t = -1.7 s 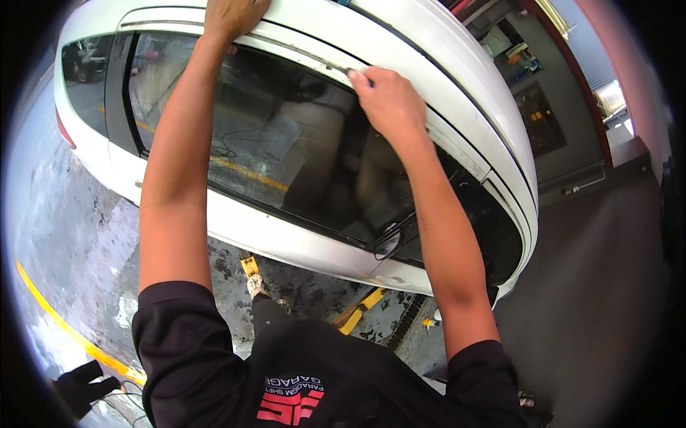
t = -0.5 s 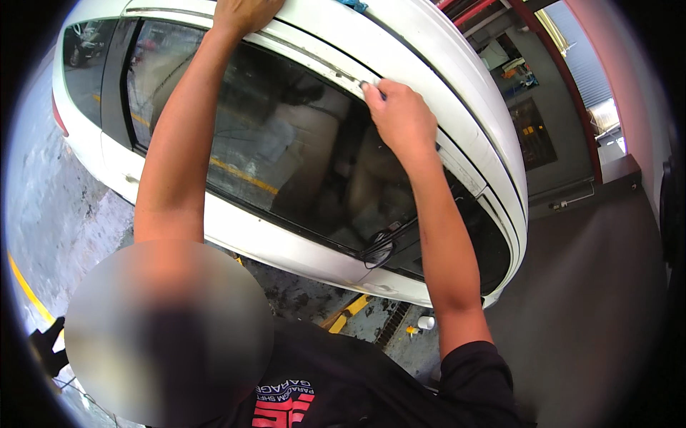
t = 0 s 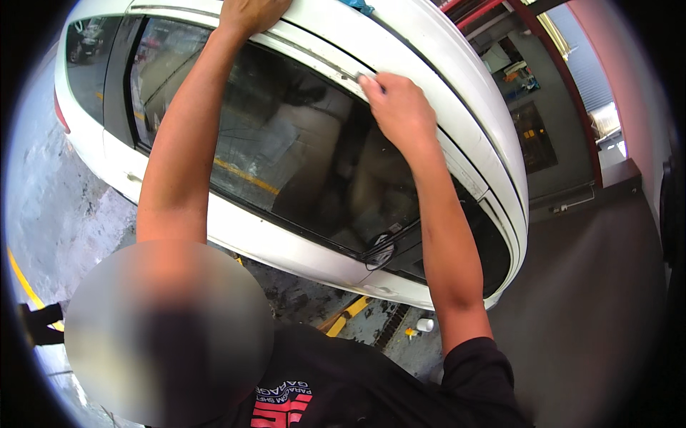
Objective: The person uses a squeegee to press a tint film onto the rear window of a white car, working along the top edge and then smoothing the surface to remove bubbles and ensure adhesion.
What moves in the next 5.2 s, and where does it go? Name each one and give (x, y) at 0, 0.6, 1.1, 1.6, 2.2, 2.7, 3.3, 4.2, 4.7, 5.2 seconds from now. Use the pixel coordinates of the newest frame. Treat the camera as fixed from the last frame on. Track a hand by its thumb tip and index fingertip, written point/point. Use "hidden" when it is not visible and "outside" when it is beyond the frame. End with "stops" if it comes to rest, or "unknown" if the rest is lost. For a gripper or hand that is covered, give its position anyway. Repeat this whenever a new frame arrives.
small blue-handled scraper: (384, 92) (377, 99) (385, 96) (381, 96) (380, 93) (382, 91) (368, 86) (379, 82) (367, 81) (359, 69)
right hand: (366, 79)/(381, 98) (358, 82)/(365, 97) (370, 82)/(378, 99) (371, 87)/(380, 103) (362, 81)/(374, 98) (365, 77)/(378, 97) (352, 76)/(364, 92) (364, 78)/(379, 94) (354, 74)/(366, 91) (342, 58)/(351, 76)

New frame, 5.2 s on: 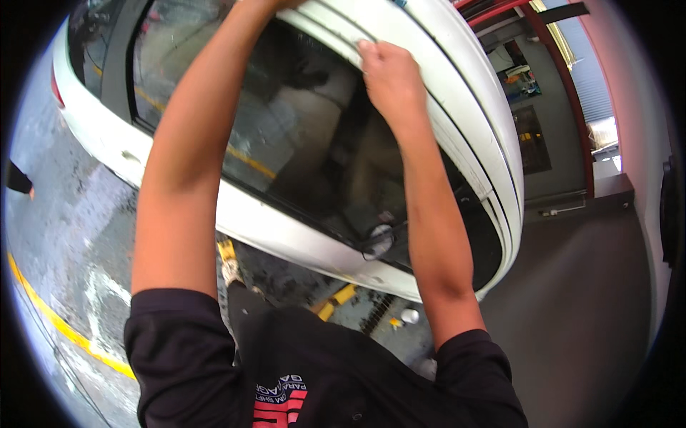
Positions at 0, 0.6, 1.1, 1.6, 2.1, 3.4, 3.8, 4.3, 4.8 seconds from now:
small blue-handled scraper: (381, 58) (489, 114) (487, 112) stops
left hand: outside (352, 45)/(337, 8) (335, 48)/(335, 36) (350, 54)/(355, 50) (347, 54)/(351, 47) (350, 59)/(348, 55) (350, 51)/(344, 43) (345, 47)/(344, 41) (346, 54)/(346, 51)
right hand: (366, 45)/(370, 63) (484, 88)/(480, 105) (481, 87)/(478, 102) (480, 85)/(478, 99) (477, 82)/(475, 95) (478, 86)/(478, 98) (478, 82)/(476, 95) stops

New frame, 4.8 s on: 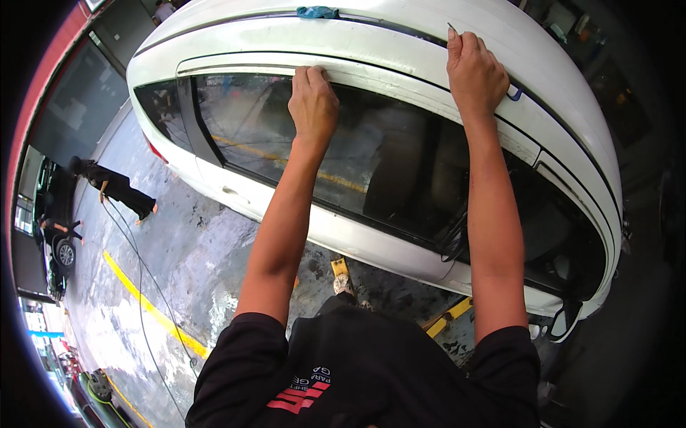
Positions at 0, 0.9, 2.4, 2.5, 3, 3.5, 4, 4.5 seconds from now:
left hand: (325, 74)/(322, 72) (348, 113)/(359, 77) (323, 68)/(320, 71) (323, 74)/(323, 76) (326, 72)/(324, 73) (325, 83)/(320, 75) (323, 76)/(320, 69) (316, 72)/(315, 70)

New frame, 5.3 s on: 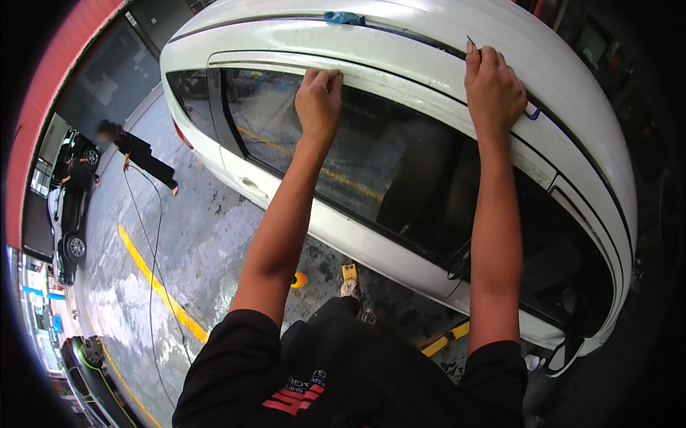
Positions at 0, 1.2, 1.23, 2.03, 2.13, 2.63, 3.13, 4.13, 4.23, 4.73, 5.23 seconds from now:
small blue-handled scraper: (499, 75) (499, 75) (503, 77) (486, 69) (423, 83) (371, 83) (373, 80) (362, 71) stops
left hand: (339, 74)/(336, 73) (342, 83)/(339, 80) (343, 82)/(340, 78) (268, 64)/(267, 52) (279, 40)/(275, 28) (297, 24)/(295, 19) stops
right hand: (468, 47)/(484, 61) (473, 48)/(487, 59) (474, 48)/(488, 59) (461, 56)/(468, 52) (412, 75)/(420, 78) (358, 77)/(375, 89) (352, 75)/(373, 84) stops

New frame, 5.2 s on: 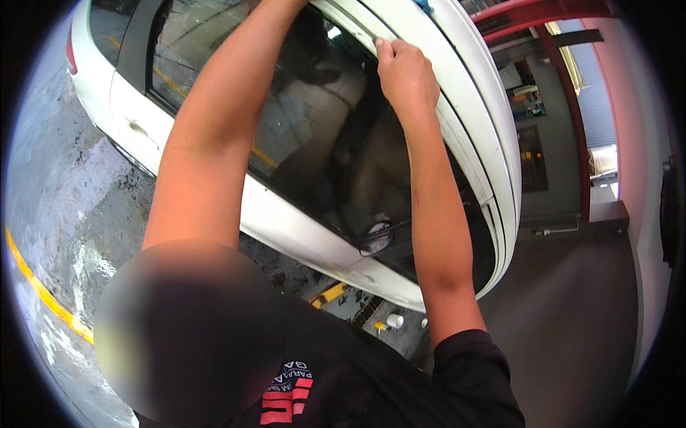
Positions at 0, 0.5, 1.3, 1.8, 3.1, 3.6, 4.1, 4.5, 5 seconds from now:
small blue-handled scraper: (393, 55) (400, 56) (400, 51) (398, 47) (404, 59) (400, 55) (378, 41) (512, 63) (491, 48)
left hand: outside outside outside outside outside outside outside (378, 5)/outside (350, 33)/(354, 16)
right hand: (387, 49)/(394, 66) (389, 47)/(395, 67) (388, 43)/(395, 60) (385, 38)/(392, 54) (384, 40)/(393, 56) (383, 40)/(391, 57) (372, 31)/(381, 49) (502, 43)/(502, 61) (486, 36)/(486, 48)

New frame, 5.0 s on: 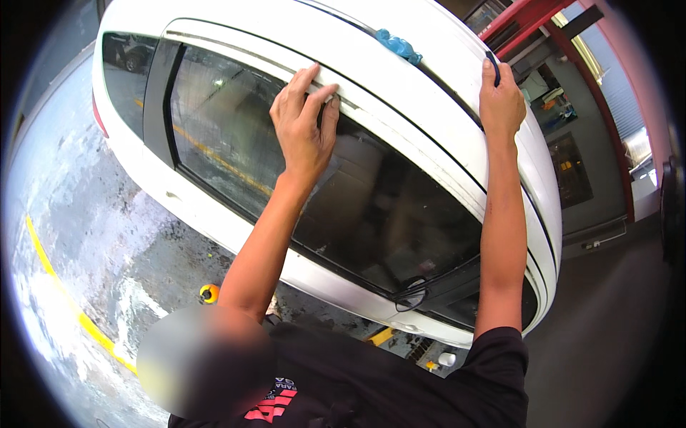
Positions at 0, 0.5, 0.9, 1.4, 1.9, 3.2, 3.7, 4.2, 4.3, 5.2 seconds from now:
small blue-handled scraper: (496, 75) (488, 69) (501, 76) (503, 84) hidden (490, 61) (486, 61) (489, 62) (480, 58) (494, 66)
left hand: (339, 103)/(337, 84) (345, 107)/(348, 102) (347, 106)/(346, 99) (343, 103)/(341, 99) (344, 105)/(341, 97) (373, 156)/(391, 130) (383, 128)/(374, 122) (371, 118)/(360, 116) (360, 112)/(350, 111) (361, 107)/(351, 102)
right hand: (487, 62)/(492, 76) (472, 61)/(473, 68) (490, 65)/(488, 73) (496, 63)/(493, 76) (502, 46)/(497, 56) (487, 49)/(484, 56) (484, 49)/(482, 58) (485, 51)/(483, 60) (478, 52)/(477, 58) (486, 65)/(488, 56)

